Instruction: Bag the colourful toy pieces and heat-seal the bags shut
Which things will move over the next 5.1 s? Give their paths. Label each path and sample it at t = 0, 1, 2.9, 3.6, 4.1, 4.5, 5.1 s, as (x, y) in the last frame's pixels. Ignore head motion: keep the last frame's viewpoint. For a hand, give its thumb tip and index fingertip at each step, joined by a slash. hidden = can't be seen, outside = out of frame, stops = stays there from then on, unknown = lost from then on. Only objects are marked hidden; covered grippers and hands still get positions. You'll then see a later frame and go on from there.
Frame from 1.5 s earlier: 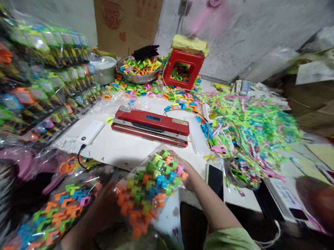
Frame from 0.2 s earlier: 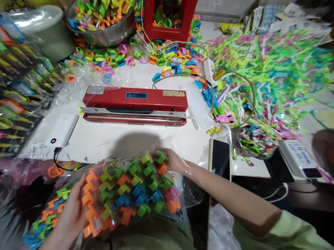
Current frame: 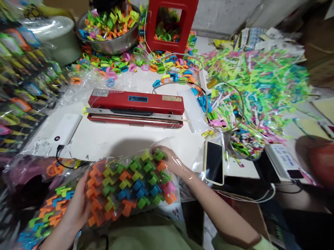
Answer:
clear bag of colourful toy pieces: (130, 186) (136, 199) (133, 182) (132, 181) (130, 182) (131, 180) (131, 165)
left hand: (93, 173)/(102, 167) (146, 185)/(148, 163) (141, 164)/(141, 150) (148, 167)/(149, 147) (147, 167)/(147, 147) (147, 167)/(146, 146) (148, 152)/(145, 135)

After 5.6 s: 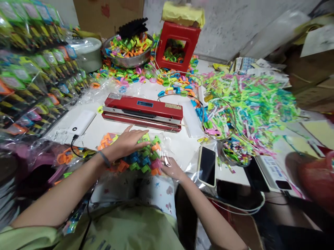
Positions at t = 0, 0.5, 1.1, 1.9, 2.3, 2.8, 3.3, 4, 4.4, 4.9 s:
clear bag of colourful toy pieces: (133, 154) (135, 155) (134, 158) (128, 159) (131, 154) (131, 150) (132, 150) (133, 148) (133, 145) (137, 150)
left hand: (150, 143)/(149, 132) (148, 137)/(148, 135) (148, 143)/(151, 141) (102, 159)/(93, 151) (109, 146)/(103, 138) (107, 144)/(105, 135) (102, 157)/(104, 147) (111, 160)/(113, 153) (111, 155)/(112, 153) (102, 175)/(109, 158)
right hand: (159, 161)/(159, 165) (153, 147)/(151, 142) (156, 153)/(150, 145) (152, 151)/(157, 151) (152, 154)/(155, 156) (155, 158)/(151, 152) (155, 149)/(155, 145) (154, 151)/(152, 149) (151, 150)/(151, 147) (177, 156)/(172, 159)

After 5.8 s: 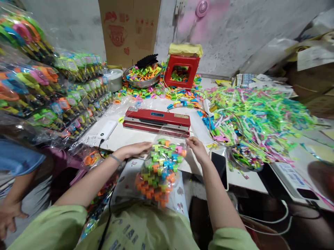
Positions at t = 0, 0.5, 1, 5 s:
clear bag of colourful toy pieces: (160, 170) (156, 173) (159, 170) (150, 155)
left hand: (154, 144)/(156, 144) (150, 132)/(148, 130) (146, 131)/(143, 130) (136, 79)/(135, 82)
right hand: (185, 139)/(186, 142) (191, 138)/(188, 141) (178, 135)/(177, 136) (148, 123)/(151, 126)

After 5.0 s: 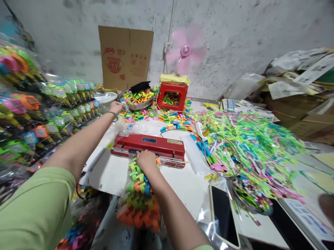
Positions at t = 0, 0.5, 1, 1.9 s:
clear bag of colourful toy pieces: (139, 194) (145, 192) (113, 213) outside
clear bag of colourful toy pieces: (76, 235) (76, 235) (76, 235) outside
left hand: (127, 106)/(125, 108) (143, 175)/(144, 170) (100, 199)/(101, 206) unknown
right hand: (138, 152)/(142, 155) (145, 147)/(145, 148) (154, 167)/(152, 165) (79, 224)/(87, 207)

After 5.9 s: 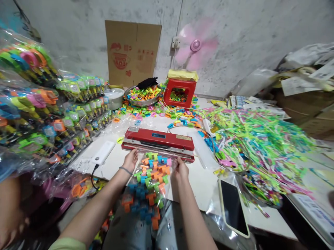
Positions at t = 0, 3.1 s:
left hand: (138, 148)/(136, 150) (136, 114)/(134, 109)
right hand: (177, 155)/(179, 158) (151, 143)/(155, 148)

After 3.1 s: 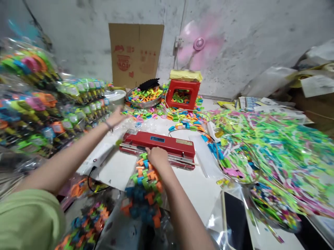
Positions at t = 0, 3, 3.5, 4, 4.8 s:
clear bag of colourful toy pieces: (145, 191) outside (14, 216) stops
clear bag of colourful toy pieces: (86, 226) (47, 227) (147, 213) outside (162, 223)
left hand: (132, 117)/(130, 112) outside (11, 244)/(20, 221) unknown
right hand: (147, 148)/(152, 153) (30, 166)/(27, 170) (152, 162)/(154, 163) (173, 174)/(178, 175) (191, 173)/(188, 178)

